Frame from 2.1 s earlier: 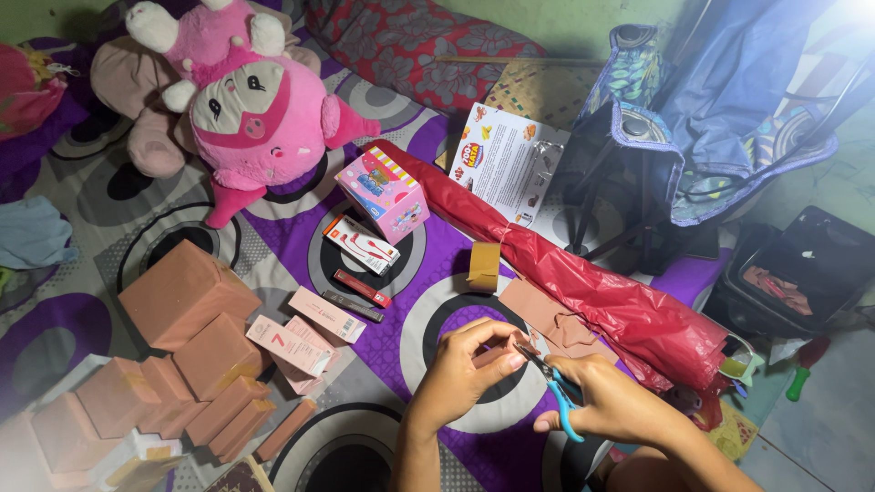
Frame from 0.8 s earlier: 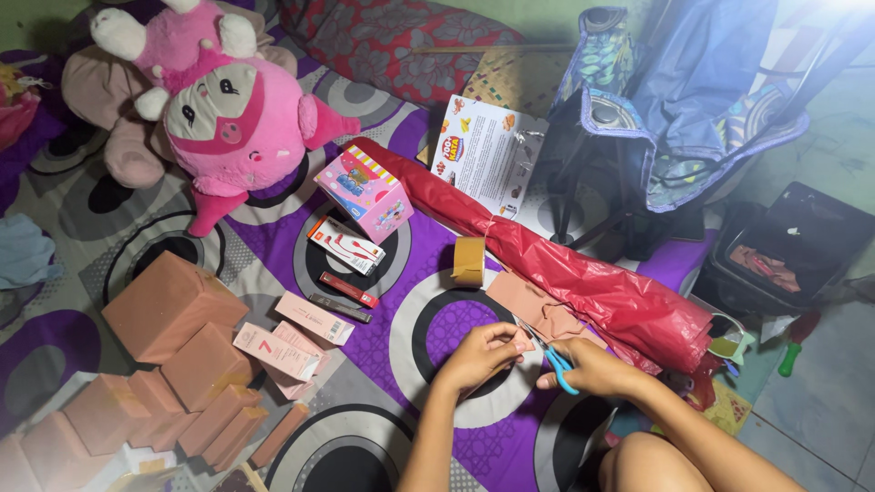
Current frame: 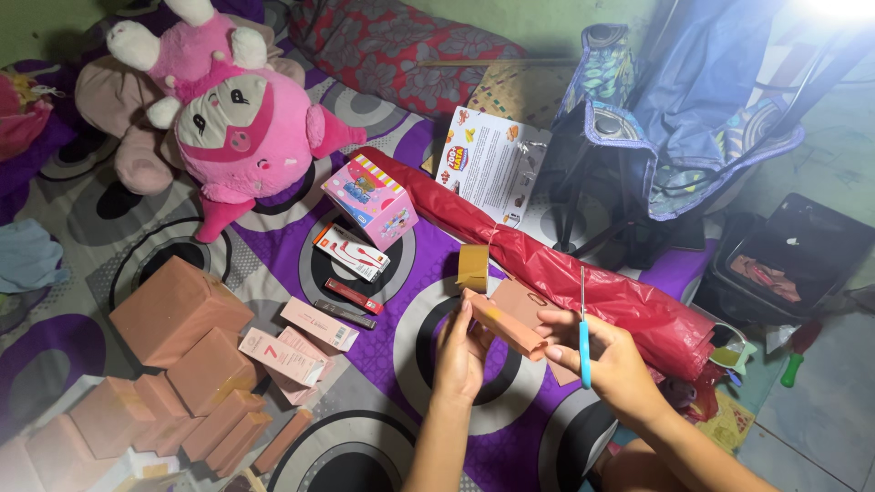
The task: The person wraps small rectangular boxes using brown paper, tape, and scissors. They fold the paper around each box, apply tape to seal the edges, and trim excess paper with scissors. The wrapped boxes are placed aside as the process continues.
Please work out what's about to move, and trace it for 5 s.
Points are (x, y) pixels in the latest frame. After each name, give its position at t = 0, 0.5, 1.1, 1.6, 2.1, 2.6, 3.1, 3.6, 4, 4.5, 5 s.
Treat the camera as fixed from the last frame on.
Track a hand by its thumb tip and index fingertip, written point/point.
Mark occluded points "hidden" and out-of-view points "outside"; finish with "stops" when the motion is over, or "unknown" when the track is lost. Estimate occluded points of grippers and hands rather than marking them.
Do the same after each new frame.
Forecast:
blue-handled scissors: (584, 332) (587, 329) (589, 333) (593, 337) (571, 380) (566, 351) (571, 360) (576, 355) (582, 343) (584, 362) (558, 388)
small slim box wrapped in brown paper: (503, 324) (522, 340) (533, 352) (533, 353) (511, 341) (514, 367) (521, 379) (523, 367) (527, 359) (514, 345) (510, 351)
left hand: (463, 307)/(472, 292) (514, 328)/(482, 287) (545, 365)/(534, 341) (542, 348)/(539, 341) (523, 347)/(519, 330) (540, 379)/(528, 354) (539, 394)/(536, 370) (542, 380)/(533, 363) (537, 361)/(539, 355) (514, 340)/(520, 335) (518, 349)/(525, 349)
right hand: (551, 351)/(543, 316) (562, 348)/(563, 335) (550, 354)/(554, 326) (554, 352)/(564, 337) (552, 418)/(565, 383) (534, 373)/(542, 353) (547, 391)/(546, 362) (542, 371)/(546, 353) (551, 359)/(549, 340) (548, 390)/(577, 373) (548, 434)/(563, 399)

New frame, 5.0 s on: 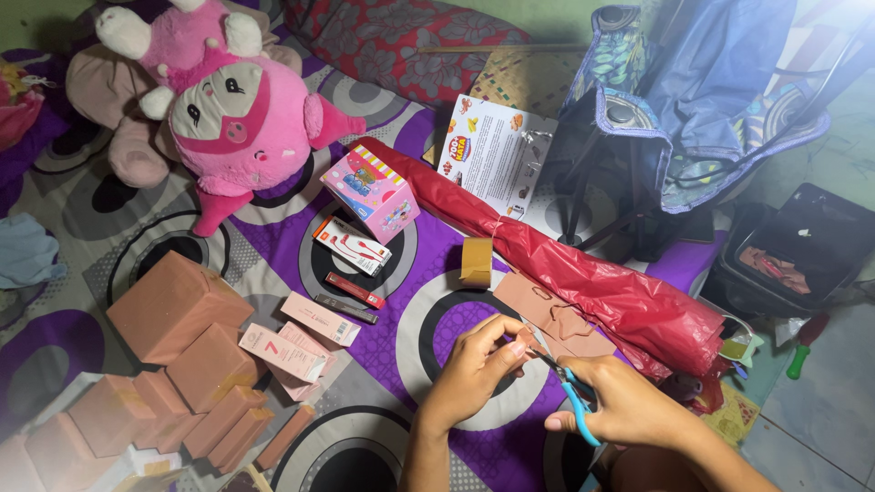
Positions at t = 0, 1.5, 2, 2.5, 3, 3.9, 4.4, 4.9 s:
blue-handled scissors: (565, 383) (575, 380) (575, 379) (572, 362) (534, 390) (505, 400) stops
small slim box wrapped in brown paper: (514, 344) (515, 353) (518, 355) (527, 350) (482, 345) (476, 360) (481, 358) (563, 389)
thin brown paper trimmings: (562, 318) (562, 318) (562, 318) (562, 318) (562, 318) (560, 329) (564, 313) (583, 304)
leftover brown paper sheet: (535, 303) (535, 303) (535, 303) (535, 303) (535, 303) (535, 303) (554, 327) (555, 324)
left hand: (523, 342)/(529, 341) (536, 352)/(542, 346) (540, 355)/(545, 352) (538, 345)/(542, 347) (495, 324)/(502, 307) (487, 326)/(498, 312) (494, 334)/(502, 318) (574, 389)/(561, 347)
right hand: (552, 427)/(567, 392) (551, 425)/(561, 388) (547, 423)/(557, 389) (550, 392)/(566, 385) (534, 412)/(541, 385) (553, 333)/(542, 324) (562, 304)/(551, 288) (575, 278)/(562, 275)

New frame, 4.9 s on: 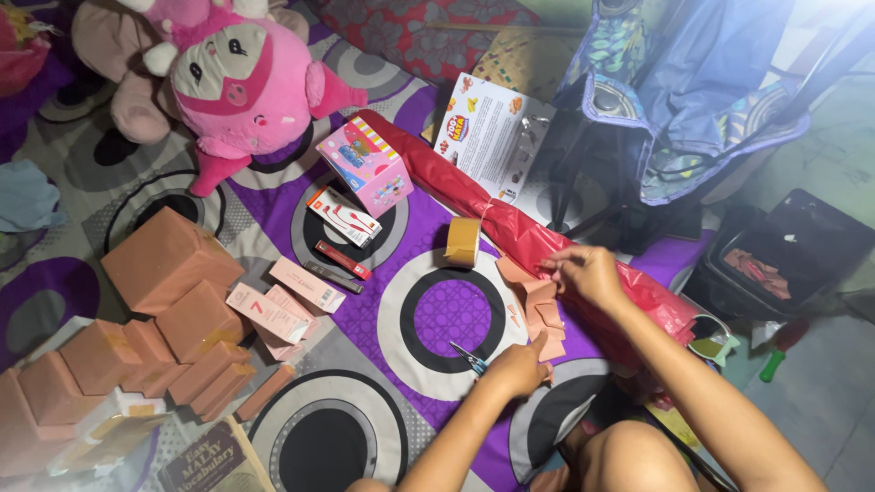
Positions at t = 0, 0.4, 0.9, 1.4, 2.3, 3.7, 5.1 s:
small slim box wrapped in brown paper: (540, 369) (541, 375) (549, 380) (546, 387) (520, 346) (512, 446) (504, 407)
thin brown paper trimmings: (551, 277) (544, 309) (529, 316) (530, 321) (775, 282) hidden hidden
left hand: (550, 370)/(543, 329) (550, 375)/(543, 334) (560, 377)/(548, 367) (555, 381)/(548, 356) (534, 353)/(535, 331) (518, 457)/(515, 412) (519, 426)/(515, 391)
right hand: (561, 263)/(550, 259) (545, 322)/(547, 301) (528, 321)/(531, 317) (521, 305)/(519, 308) (787, 259)/(772, 254) (558, 450)/(535, 444) (536, 410)/(537, 392)

